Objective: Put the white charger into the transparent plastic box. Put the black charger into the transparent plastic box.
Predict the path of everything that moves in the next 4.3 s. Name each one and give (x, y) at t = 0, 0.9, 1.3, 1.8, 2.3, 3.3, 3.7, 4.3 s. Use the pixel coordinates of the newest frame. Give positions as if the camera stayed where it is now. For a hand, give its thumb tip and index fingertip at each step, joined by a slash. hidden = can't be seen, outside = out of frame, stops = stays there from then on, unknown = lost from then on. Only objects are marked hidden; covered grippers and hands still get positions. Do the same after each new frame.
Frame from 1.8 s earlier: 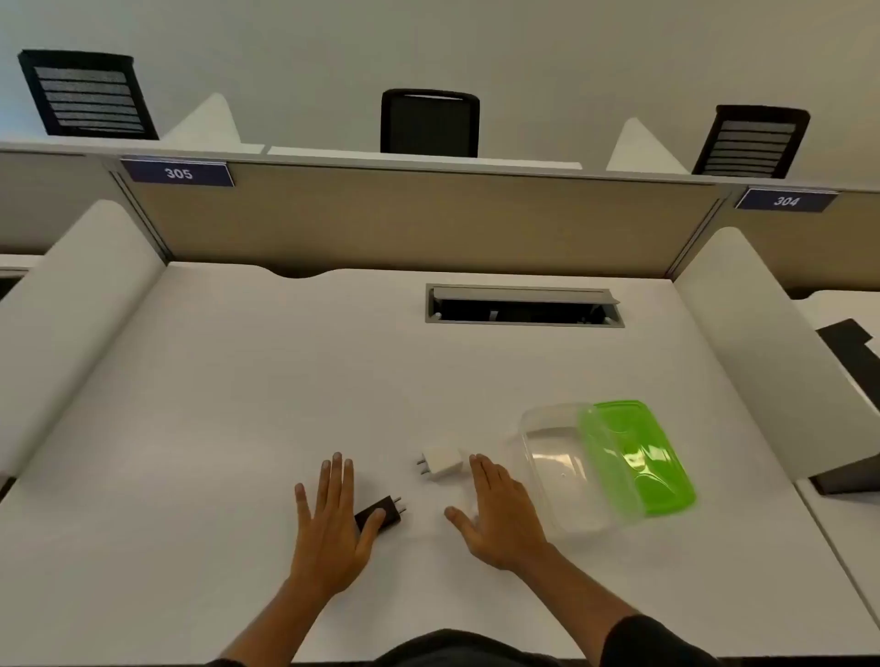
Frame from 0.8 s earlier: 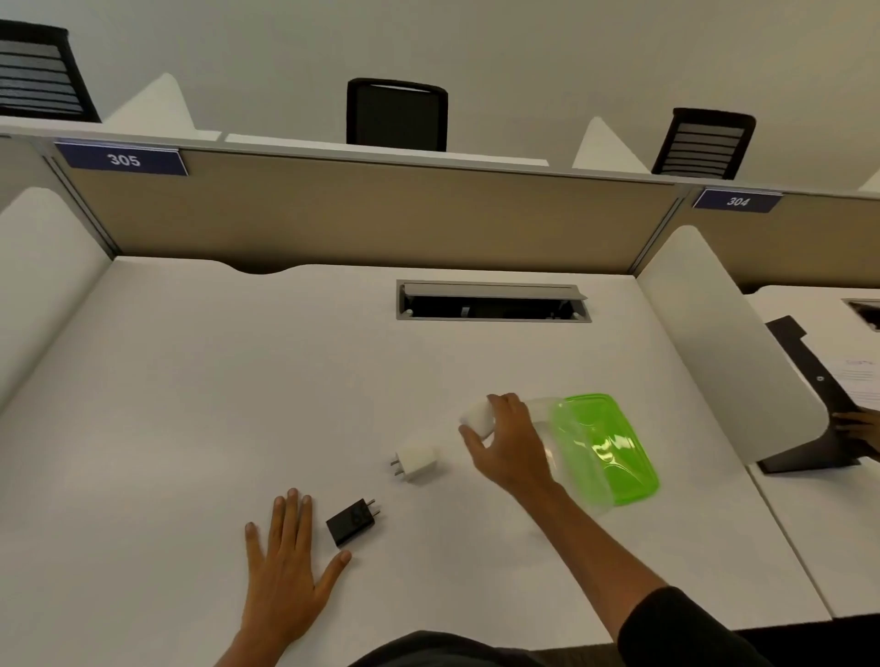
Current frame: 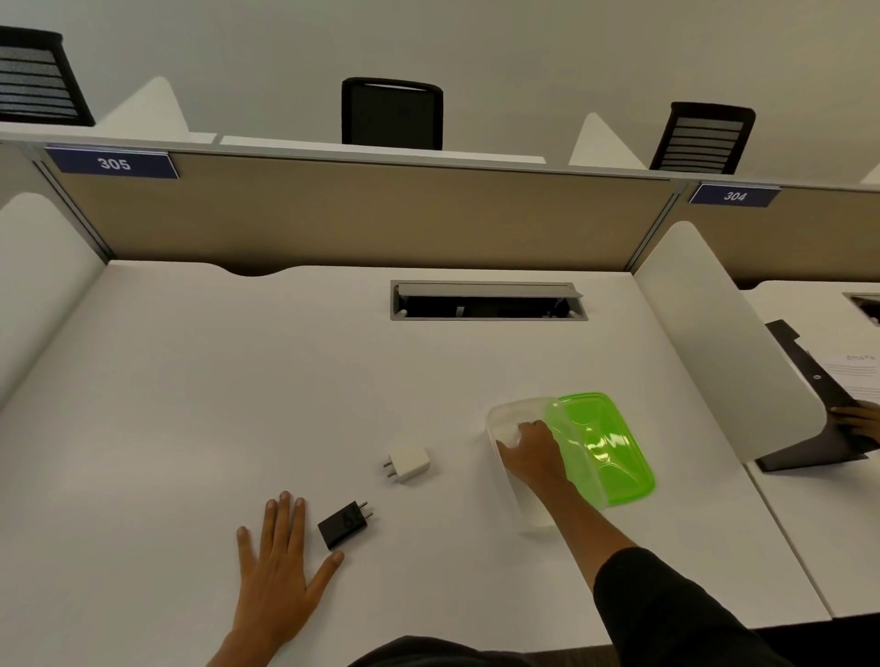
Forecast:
large white charger: (408, 461) (408, 461) (405, 465) (481, 398) (548, 465) (538, 469) stops
right hand: (492, 439)/(517, 440) (418, 448)/(417, 415) (415, 479)/(405, 448) (473, 418)/(485, 393) (546, 487)/(549, 454) (550, 457)/(533, 422) (395, 503)/(379, 463) (373, 534)/(352, 512)

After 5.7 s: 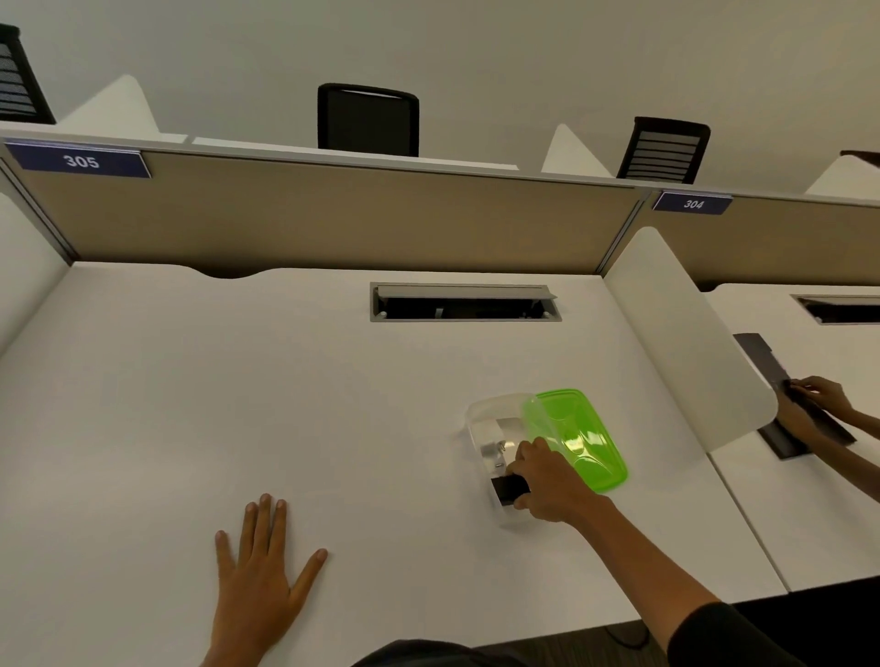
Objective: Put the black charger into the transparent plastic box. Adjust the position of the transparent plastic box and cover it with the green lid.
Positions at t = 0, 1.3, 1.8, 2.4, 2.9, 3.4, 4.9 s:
small white charger: (487, 433) (487, 433) (487, 433) (487, 433) (419, 446) (371, 467) (372, 470)
large white charger: (513, 455) (513, 455) (513, 455) (513, 455) (464, 448) (411, 443) (414, 451)
black charger: (512, 487) (515, 501) (514, 501) (514, 501) (481, 484) (442, 464) (437, 466)
transparent plastic box: (518, 458) (518, 458) (518, 458) (522, 457) (455, 447) (406, 446) (406, 455)
left hand: (319, 554)/(278, 506) (319, 548)/(279, 503) (422, 463)/(411, 443) (477, 442)/(459, 416) (427, 465)/(395, 439) (378, 489)/(345, 476) (351, 486)/(336, 470)
right hand: (512, 503)/(508, 471) (512, 495)/(513, 473) (556, 494)/(563, 469) (572, 493)/(573, 474) (522, 442)/(509, 426) (463, 408)/(446, 400) (580, 500)/(578, 491)

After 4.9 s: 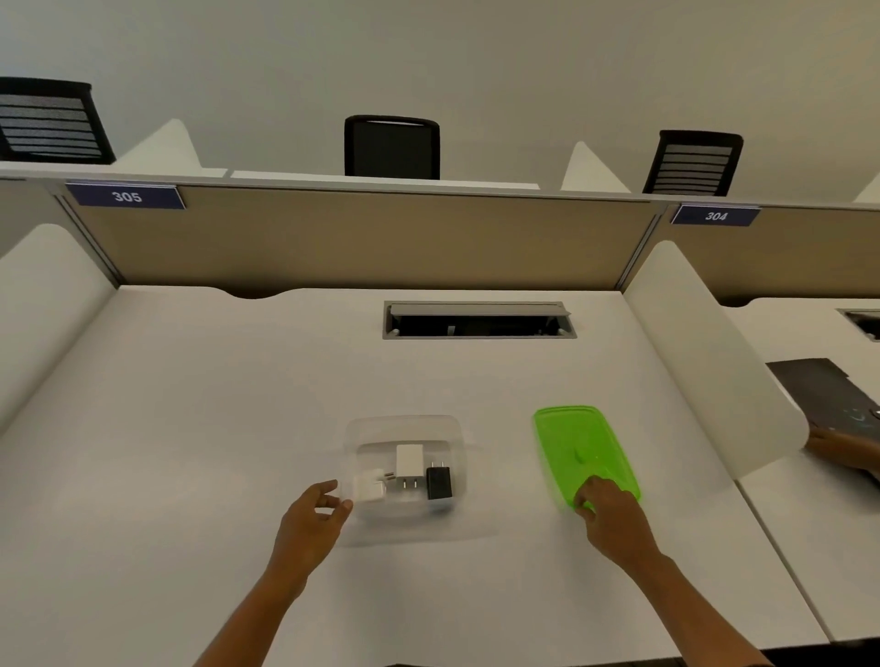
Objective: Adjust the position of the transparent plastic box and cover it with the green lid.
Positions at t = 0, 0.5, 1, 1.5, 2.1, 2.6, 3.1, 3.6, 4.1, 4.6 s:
green plastic lid: (586, 457) (539, 388) (419, 418) (408, 450) (401, 457) stops
left hand: (346, 501)/(333, 484) (341, 474)/(319, 444) (356, 445)/(346, 411) (360, 472)/(339, 441) (359, 477)/(336, 455) (342, 441)/(344, 439) (349, 429)/(352, 433) (345, 442)/(338, 444) (353, 499)/(340, 498) (351, 496)/(343, 498)
right hand: (586, 522)/(583, 512) (588, 388)/(584, 377) (491, 381)/(482, 376) (451, 420)/(461, 414) (442, 429)/(452, 424) (454, 420)/(462, 444) (446, 419)/(446, 424) (449, 430)/(451, 436) (449, 483)/(459, 485) (449, 482)/(455, 484)

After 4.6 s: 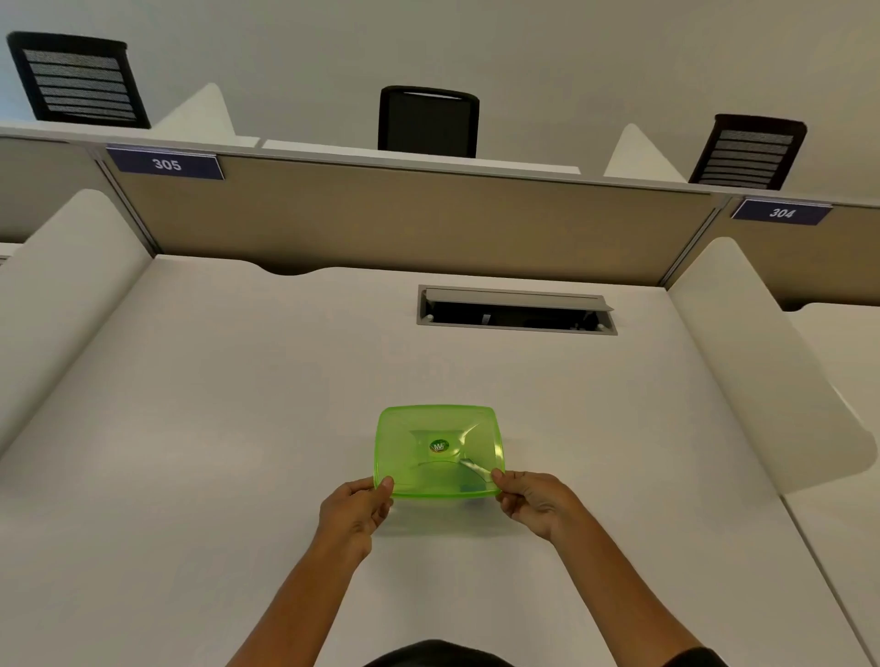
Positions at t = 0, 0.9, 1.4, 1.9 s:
black charger: (473, 480) (474, 467) (479, 392) (477, 356)
transparent plastic box: (440, 463) (441, 453) (453, 385) (450, 350)
green plastic lid: (440, 450) (442, 440) (455, 369) (452, 334)
left hand: (391, 486)/(381, 486) (393, 474)/(379, 464) (413, 397)/(399, 392) (413, 359)/(401, 356)
right hand: (489, 480)/(495, 482) (492, 468)/(502, 469) (499, 395)/(506, 397) (493, 357)/(500, 360)

